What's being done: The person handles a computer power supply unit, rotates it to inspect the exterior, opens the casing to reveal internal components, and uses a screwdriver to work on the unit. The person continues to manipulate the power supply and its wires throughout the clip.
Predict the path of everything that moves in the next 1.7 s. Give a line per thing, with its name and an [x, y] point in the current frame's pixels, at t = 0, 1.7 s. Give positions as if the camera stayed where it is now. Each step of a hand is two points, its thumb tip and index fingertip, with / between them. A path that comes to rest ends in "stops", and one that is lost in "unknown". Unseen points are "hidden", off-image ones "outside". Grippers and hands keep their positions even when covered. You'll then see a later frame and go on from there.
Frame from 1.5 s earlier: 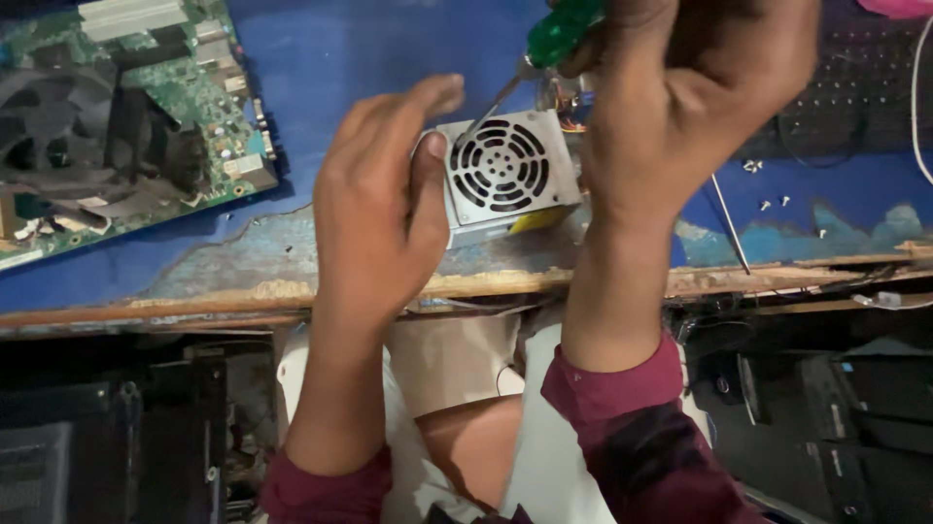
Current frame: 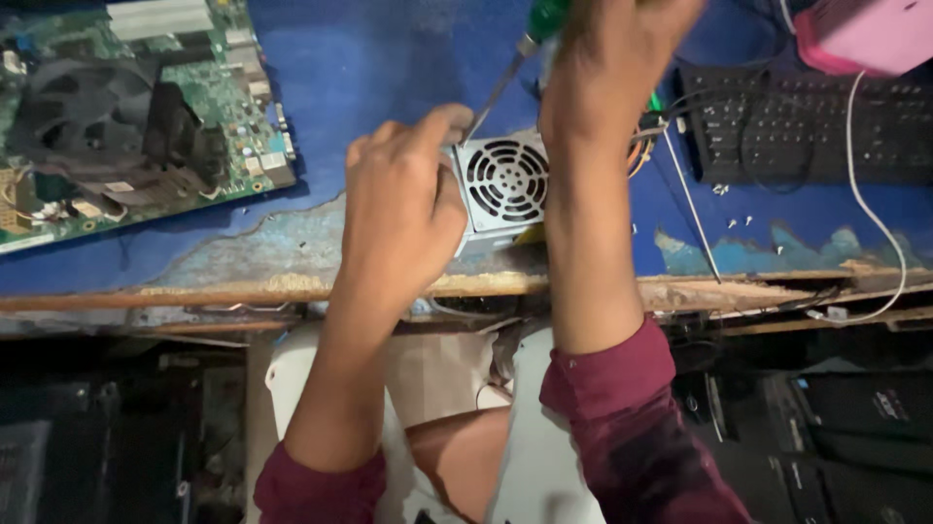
green-handled screwdriver: [522, 52] [505, 69]

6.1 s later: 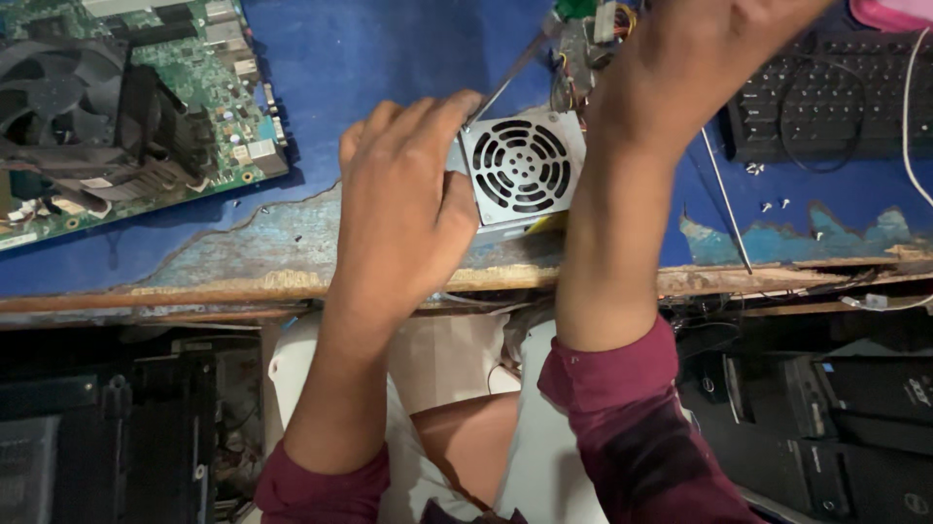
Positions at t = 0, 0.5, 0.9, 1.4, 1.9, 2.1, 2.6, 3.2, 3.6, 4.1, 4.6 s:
green-handled screwdriver: hidden hidden hidden [561, 61] [926, 137] [927, 158] [887, 135] [664, 59] [629, 53] [619, 37] [625, 45]
small silver screw: hidden [463, 129] hidden hidden hidden hidden hidden [648, 216] [648, 216] hidden hidden
left hand: [451, 180]/[464, 98] [453, 152]/[454, 99] [460, 141]/[459, 110] [460, 132]/[454, 119] [623, 270]/[640, 244] [629, 275]/[643, 251] [667, 273]/[679, 240] [534, 236]/[485, 108] [534, 235]/[481, 114] stops

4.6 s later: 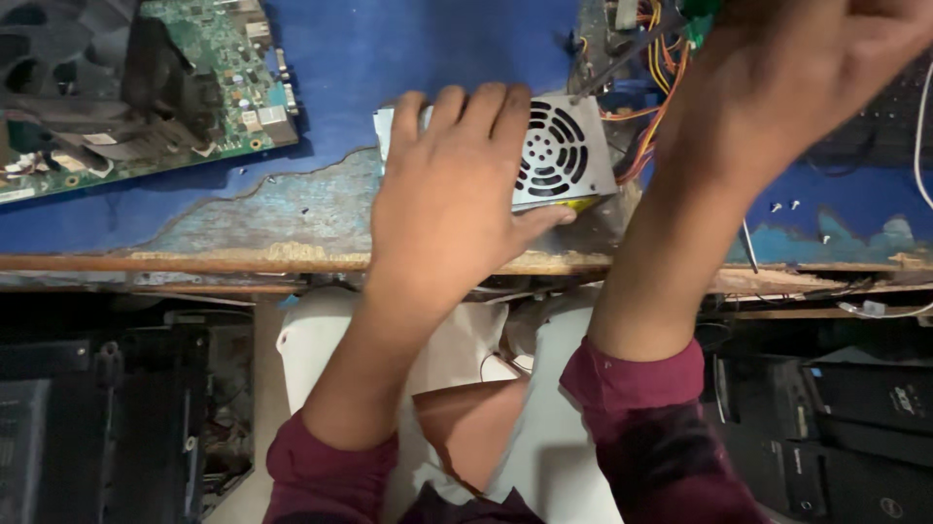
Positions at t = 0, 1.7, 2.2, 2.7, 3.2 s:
green-handled screwdriver: [668, 26] hidden [658, 36] [677, 48] hidden

